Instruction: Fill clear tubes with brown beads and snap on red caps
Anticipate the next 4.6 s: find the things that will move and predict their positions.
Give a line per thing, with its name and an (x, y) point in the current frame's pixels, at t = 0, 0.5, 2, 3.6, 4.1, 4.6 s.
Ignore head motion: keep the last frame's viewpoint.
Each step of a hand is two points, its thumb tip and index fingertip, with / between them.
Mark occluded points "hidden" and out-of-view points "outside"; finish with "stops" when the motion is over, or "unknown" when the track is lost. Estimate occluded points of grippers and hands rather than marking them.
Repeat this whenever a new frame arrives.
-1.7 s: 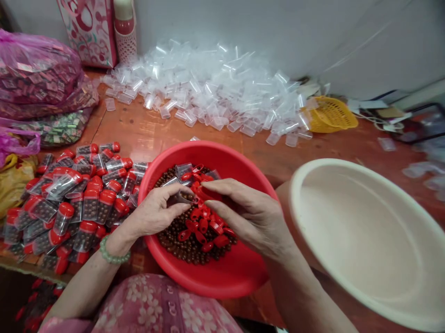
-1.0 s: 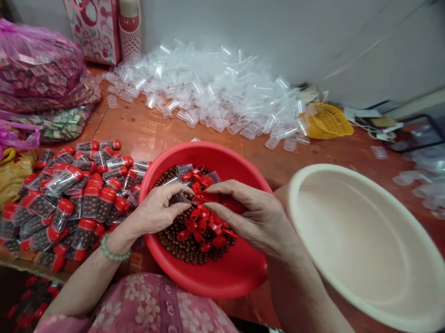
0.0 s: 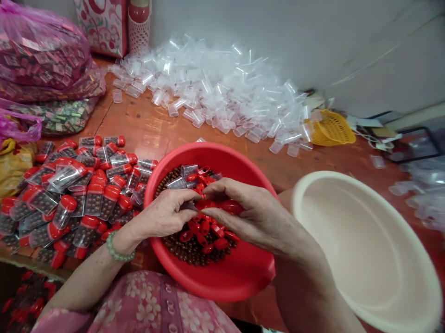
red cap: (204, 204) (202, 198) (191, 186) hidden hidden hidden
left hand: (200, 214)/(209, 209) (199, 213)/(205, 215) (206, 203)/(202, 199) (54, 163)/(73, 176) (65, 168)/(43, 144) (167, 191)/(170, 185)
right hand: (207, 208)/(206, 201) (193, 197)/(200, 190) (176, 212)/(192, 178) (202, 197)/(197, 189) (191, 196)/(190, 192) (177, 183)/(173, 181)

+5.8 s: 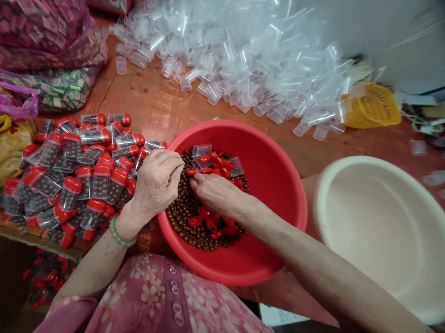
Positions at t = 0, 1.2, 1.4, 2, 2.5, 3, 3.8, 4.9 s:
clear tube with brown beads: hidden (204, 189) (207, 187) (199, 182) (204, 176) (210, 194) (199, 168) (195, 174)
left hand: (182, 166)/(187, 167) (212, 204)/(213, 168) (215, 201)/(224, 176) (210, 192)/(218, 183) (214, 186)/(220, 177) (232, 210)/(225, 202) (226, 183)/(220, 180) (220, 182)/(214, 174)
right hand: (198, 188)/(195, 191) (212, 204)/(197, 182) (213, 202)/(201, 175) (214, 205)/(215, 183) (214, 212)/(218, 157) (219, 224)/(215, 159) (197, 176)/(193, 177) (226, 172)/(214, 153)

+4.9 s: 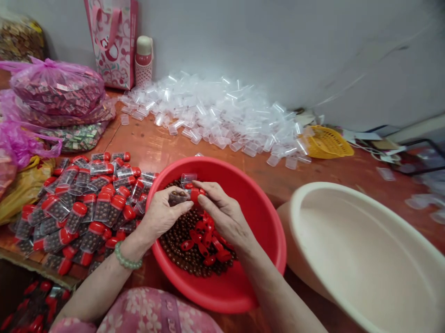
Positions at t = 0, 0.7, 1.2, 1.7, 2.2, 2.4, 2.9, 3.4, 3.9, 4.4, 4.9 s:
clear tube with brown beads: (178, 198) (184, 202) (189, 204) (189, 201) (185, 200) (187, 201) (183, 206) (181, 205) (175, 206) (177, 210) (179, 206)
red cap: (196, 195) (205, 186) (192, 187) (194, 190) (201, 195) (198, 187) (185, 193) (184, 194) (177, 192) (182, 195) (182, 191)
left hand: (196, 204)/(193, 199) (191, 222)/(201, 199) (195, 215)/(203, 206) (196, 210)/(202, 207) (197, 210)/(201, 202) (199, 214)/(202, 203) (198, 211)/(198, 208) (196, 208)/(196, 207) (187, 198)/(187, 209) (177, 182)/(191, 211) (173, 181)/(195, 196)
right hand: (199, 196)/(191, 182) (208, 183)/(204, 178) (188, 190)/(187, 183) (190, 192)/(191, 187) (200, 196)/(202, 193) (199, 186)/(200, 181) (184, 194)/(186, 189) (186, 196)/(184, 198) (166, 221)/(177, 188) (169, 215)/(174, 190) (169, 214)/(176, 183)

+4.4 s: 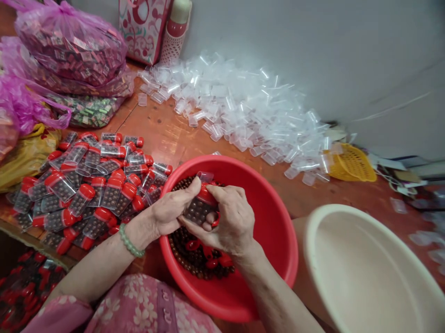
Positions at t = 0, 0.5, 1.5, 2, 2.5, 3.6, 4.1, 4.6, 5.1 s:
clear tube with brown beads: (198, 210) (198, 205) (200, 201) (191, 220) hidden hidden hidden hidden hidden
clear tube with brown beads: hidden hidden hidden hidden hidden hidden (183, 210) (203, 201) (207, 201)
clear plastic tube: (205, 177) (205, 177) (205, 177) (205, 177) (201, 185) stops
left hand: (203, 179)/(214, 214) (194, 176)/(218, 197) (200, 172)/(208, 194) (195, 190)/(196, 215) (107, 167)/(103, 186) (184, 189)/(190, 193) (184, 189)/(190, 189) (188, 206)/(202, 183) (212, 211)/(219, 187)
right hand: (186, 213)/(201, 188) (185, 212)/(202, 180) (183, 205)/(202, 177) (177, 224)/(198, 198) (202, 196)/(198, 182) (190, 199)/(185, 200) (173, 224)/(172, 210) (202, 220)/(196, 197) (209, 212)/(205, 190)

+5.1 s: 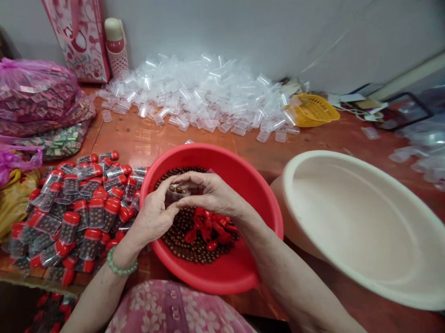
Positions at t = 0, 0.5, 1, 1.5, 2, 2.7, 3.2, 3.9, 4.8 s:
red cap: hidden hidden hidden (199, 163) (204, 163) (192, 174) (193, 173) (185, 185) (192, 172)
left hand: (184, 201)/(185, 178) (185, 192)/(188, 190) (183, 201)/(185, 185) (188, 205)/(189, 199) (187, 197)/(185, 189) (188, 198)/(186, 187) (189, 208)/(196, 188) (195, 204)/(199, 191) (191, 200)/(195, 188)
right hand: (178, 204)/(171, 185) (181, 203)/(173, 203) (169, 200)/(163, 202) (194, 167)/(192, 164) (200, 165)/(198, 161) (193, 178)/(183, 167) (193, 178)/(194, 170) (186, 187)/(180, 180) (196, 174)/(194, 164)

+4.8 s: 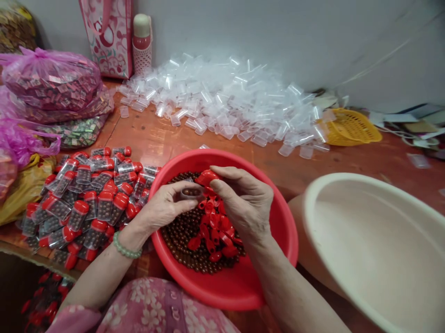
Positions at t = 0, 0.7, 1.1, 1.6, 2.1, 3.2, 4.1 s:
clear tube with brown beads: (190, 193) (186, 195) (185, 197) (184, 199) (205, 182) (165, 221) hidden
red cap: (208, 178) (190, 184) (187, 185) (185, 182) (210, 168) hidden hidden
left hand: (202, 206)/(208, 194) (207, 202)/(212, 190) (206, 203)/(204, 198) (189, 181)/(198, 194) (171, 166)/(198, 187) (162, 189)/(168, 215) (167, 197)/(173, 192)
right hand: (212, 180)/(211, 169) (192, 188)/(187, 180) (191, 189)/(186, 184) (172, 206)/(180, 178) (181, 194)/(201, 164) (160, 229)/(159, 201) (190, 188)/(183, 187)

